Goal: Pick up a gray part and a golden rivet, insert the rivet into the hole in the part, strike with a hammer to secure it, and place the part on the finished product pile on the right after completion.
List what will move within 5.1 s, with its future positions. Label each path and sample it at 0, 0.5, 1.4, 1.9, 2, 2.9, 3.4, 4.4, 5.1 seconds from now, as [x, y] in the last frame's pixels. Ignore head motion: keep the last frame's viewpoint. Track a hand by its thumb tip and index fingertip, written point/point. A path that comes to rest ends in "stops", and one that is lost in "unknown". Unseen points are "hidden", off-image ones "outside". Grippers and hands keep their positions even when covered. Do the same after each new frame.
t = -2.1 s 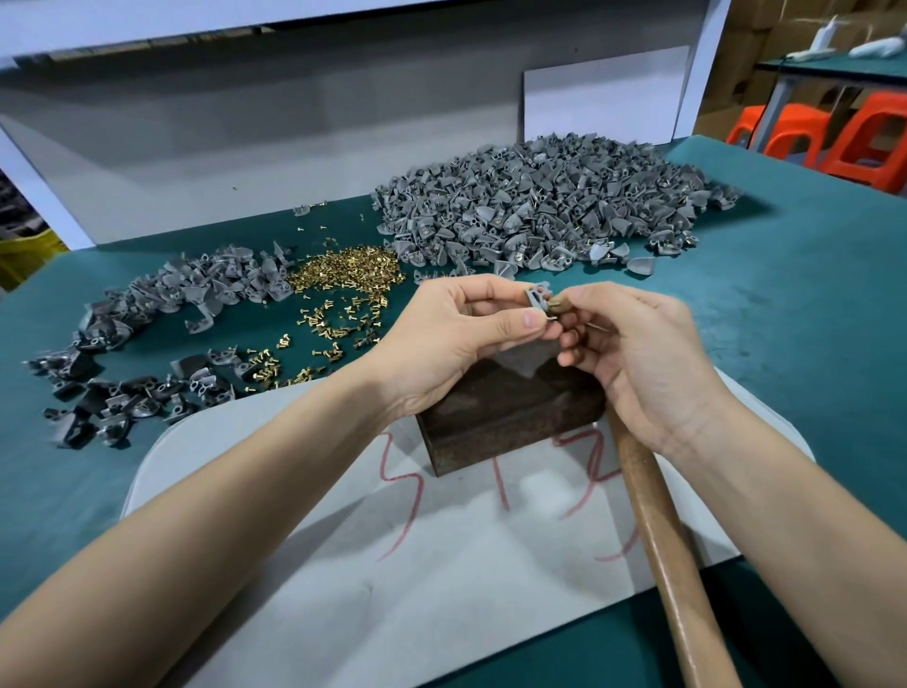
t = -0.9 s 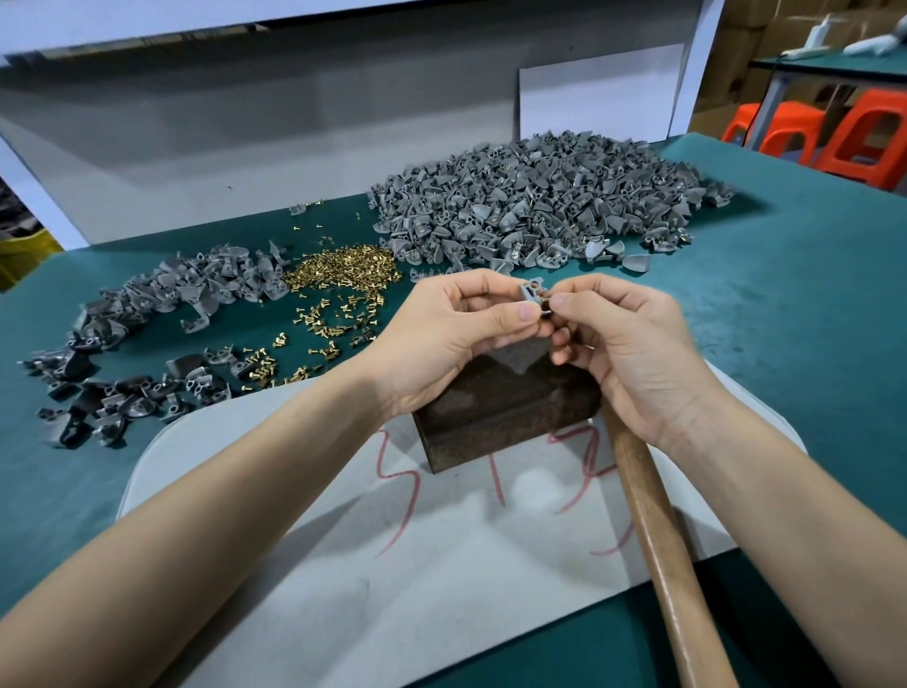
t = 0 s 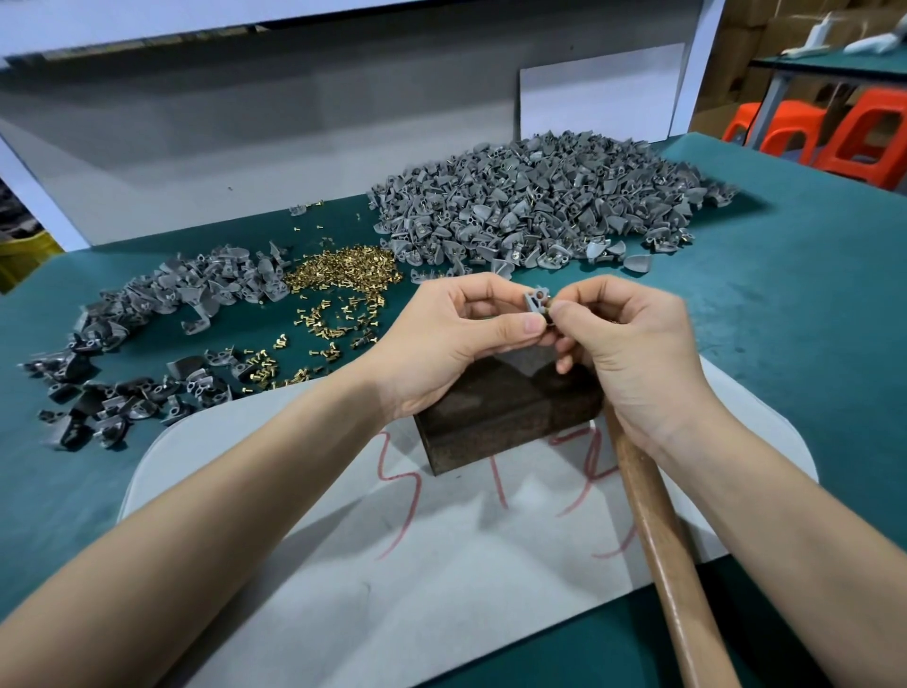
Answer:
wooden-handled hammer: [648, 494] [648, 494] [648, 494] [648, 494] [648, 494] [795, 489] [837, 559] [757, 517] [747, 512]
gray plastic part: [537, 302] [536, 302] [537, 309] [536, 304] [535, 305] [491, 375] stops
golden rivet: [547, 311] [547, 313] [547, 317] [546, 313] [549, 315] [489, 368] stops
left hand: [536, 331]/[541, 307] [534, 331]/[540, 306] [535, 338]/[538, 313] [537, 334]/[540, 307] [540, 333]/[541, 305] [480, 373]/[483, 369] [476, 378]/[475, 378] [481, 380]/[482, 380] [484, 377]/[483, 378]
right hand: [541, 308]/[549, 310] [541, 307]/[553, 312] [539, 313]/[550, 314] [542, 309]/[546, 313] [552, 302]/[552, 308] [621, 332]/[637, 326] [510, 294]/[561, 340] [501, 301]/[550, 355] [494, 291]/[546, 339]

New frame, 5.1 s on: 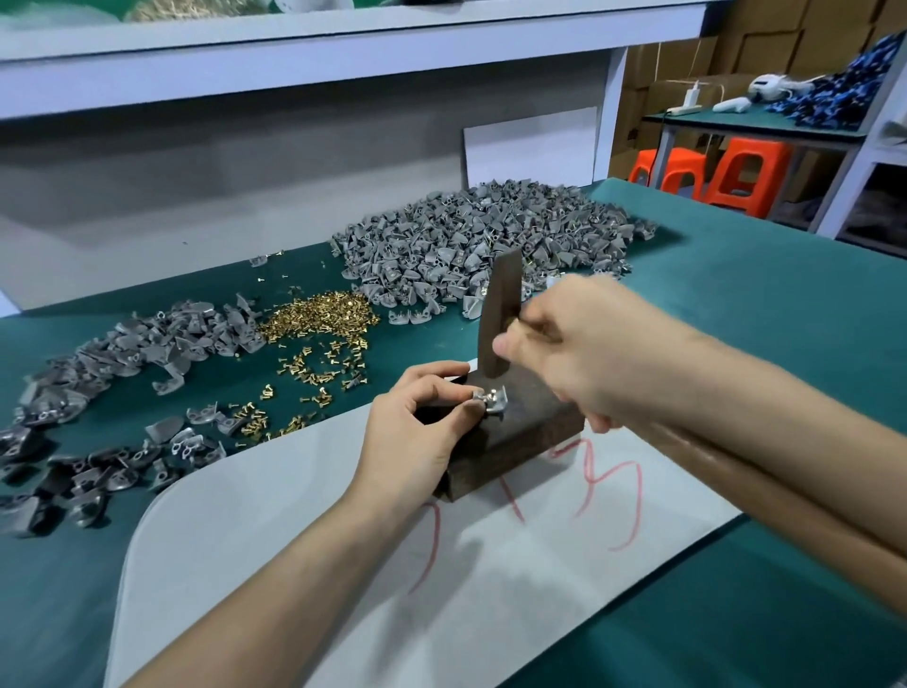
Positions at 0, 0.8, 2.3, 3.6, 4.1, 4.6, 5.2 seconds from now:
wooden-handled hammer: [737, 482] [673, 463] [618, 476] [637, 487] stops
gray plastic part: hidden hidden hidden [454, 344] [496, 352] [492, 364] [498, 358]
left hand: [483, 405]/[486, 405] [477, 406]/[481, 413] [222, 405]/[234, 401] [455, 337]/[461, 333] [492, 345]/[500, 337] [499, 350]/[508, 343] [495, 351]/[513, 330]
right hand: [495, 326]/[548, 363] [553, 289]/[546, 328] [548, 337]/[567, 363] [522, 321]/[517, 312] [503, 352]/[496, 333] [504, 346]/[496, 331] [510, 340]/[522, 337]

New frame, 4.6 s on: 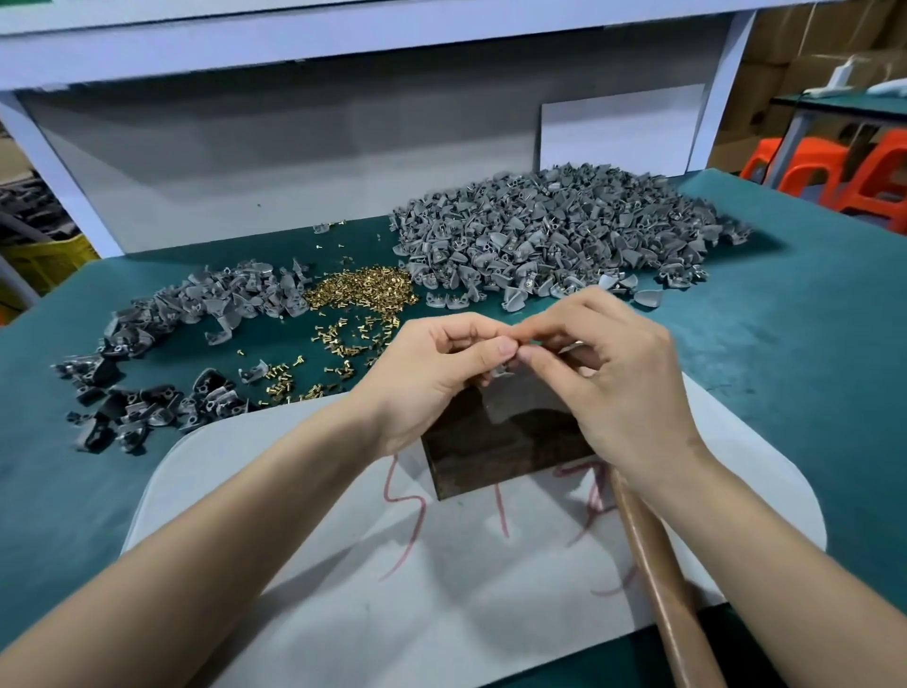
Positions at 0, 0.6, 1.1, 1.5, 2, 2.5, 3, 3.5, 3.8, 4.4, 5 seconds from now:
gray plastic part: [505, 365] [515, 359] [517, 346] [518, 344] [521, 345] [520, 349] [518, 349] [521, 348] [521, 349] stops
golden rivet: hidden [530, 342] [526, 357] [527, 354] [529, 357] stops
left hand: [513, 351]/[527, 344] [512, 351]/[536, 331] [515, 358]/[518, 336] [527, 367]/[524, 335] [520, 369]/[522, 335] [521, 371]/[523, 338] [517, 372]/[521, 340] [523, 372]/[525, 338] [523, 370]/[524, 338] [523, 375]/[518, 343] [528, 381]/[523, 346]
right hand: [520, 347]/[513, 330] [532, 341]/[540, 341] [527, 349]/[532, 354] [528, 345]/[533, 355] [525, 348]/[528, 357] [526, 352]/[532, 361] [522, 352]/[528, 362] [542, 338]/[535, 355] [530, 357]/[537, 361] stops

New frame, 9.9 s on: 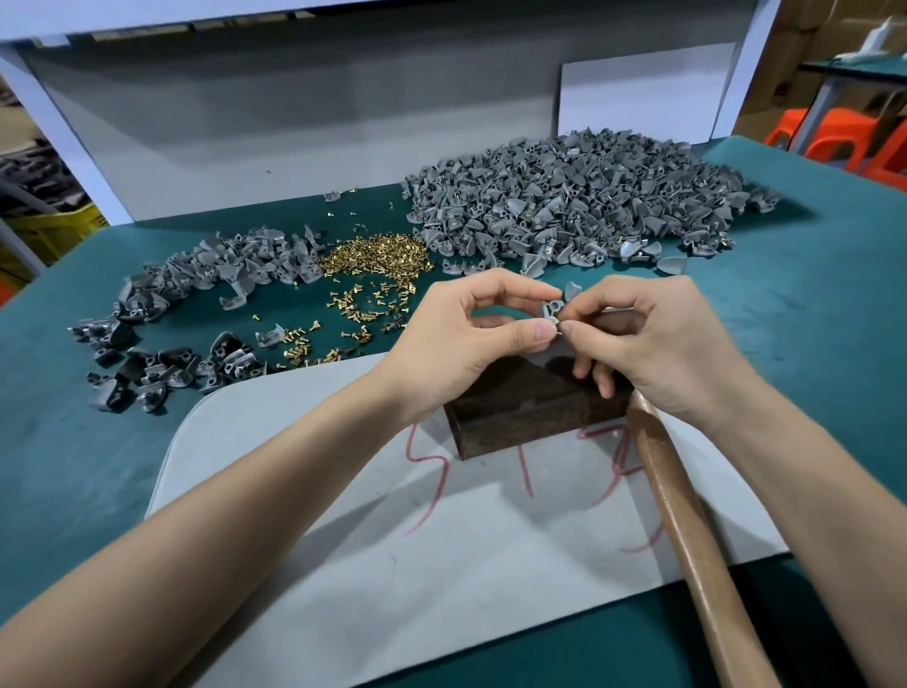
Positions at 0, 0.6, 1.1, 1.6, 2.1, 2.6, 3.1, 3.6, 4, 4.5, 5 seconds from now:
wooden-handled hammer: [673, 489] [673, 489] [673, 489] [673, 489] [673, 489] [727, 492] [852, 442] [808, 484] [796, 479] [771, 497] [785, 470]
gray plastic part: [553, 312] [551, 314] [552, 312] [550, 304] [539, 316] [549, 346] stops
golden rivet: [560, 326] [556, 330] [555, 324] [558, 313] [549, 318] [545, 340] stops
left hand: [547, 334]/[555, 299] [550, 338]/[554, 303] [547, 333]/[558, 295] [545, 325]/[554, 288] [544, 333]/[553, 301] [548, 343]/[546, 338] [531, 341]/[539, 340] [534, 345]/[527, 343] stops
right hand: [557, 324]/[559, 334] [555, 330]/[559, 343] [550, 329]/[552, 339] [572, 319]/[554, 326] [614, 290]/[621, 312] [610, 340]/[651, 368] [618, 280]/[624, 306] [568, 273]/[607, 320] [565, 278]/[604, 322] [554, 286]/[584, 320] [564, 274]/[605, 312]

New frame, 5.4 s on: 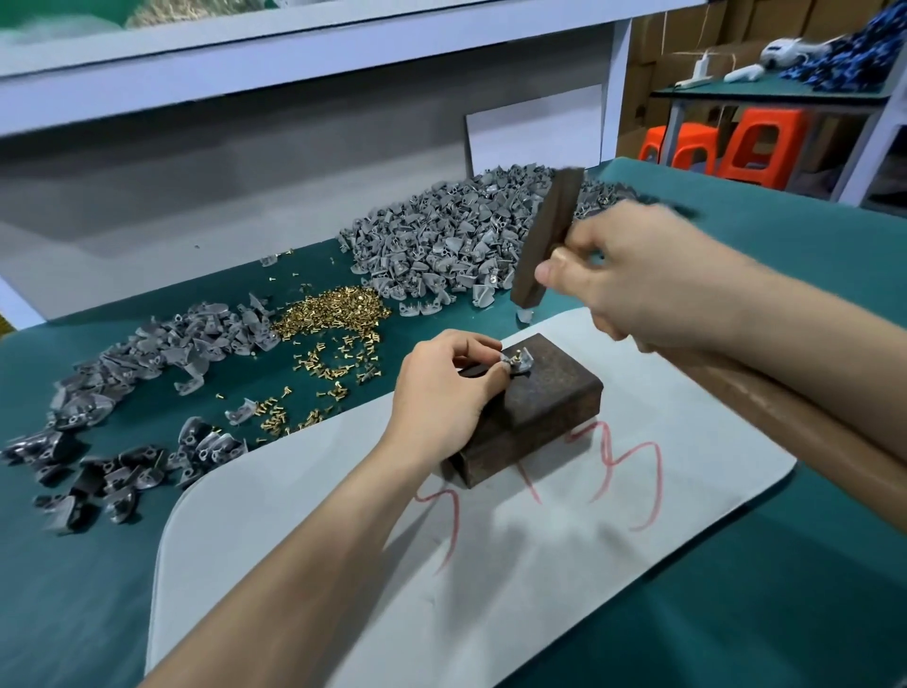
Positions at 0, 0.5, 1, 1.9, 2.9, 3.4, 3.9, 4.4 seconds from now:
wooden-handled hammer: [765, 401] [751, 432] [747, 397] [700, 442] [680, 460] [674, 464] [661, 451] [664, 458]
gray plastic part: hidden hidden hidden hidden hidden hidden [251, 407] [446, 359]
left hand: [508, 364]/[506, 367] [509, 370]/[507, 370] [504, 365]/[502, 365] [503, 359]/[508, 364] [499, 361]/[508, 368] [457, 213]/[442, 223] [244, 421]/[253, 401] [447, 364]/[464, 352]
right hand: [533, 264]/[581, 293] [521, 317]/[567, 339] [525, 273]/[570, 301] [576, 303]/[584, 338] [575, 332]/[611, 361] [578, 333]/[621, 366] [563, 334]/[616, 370] [566, 332]/[618, 371]

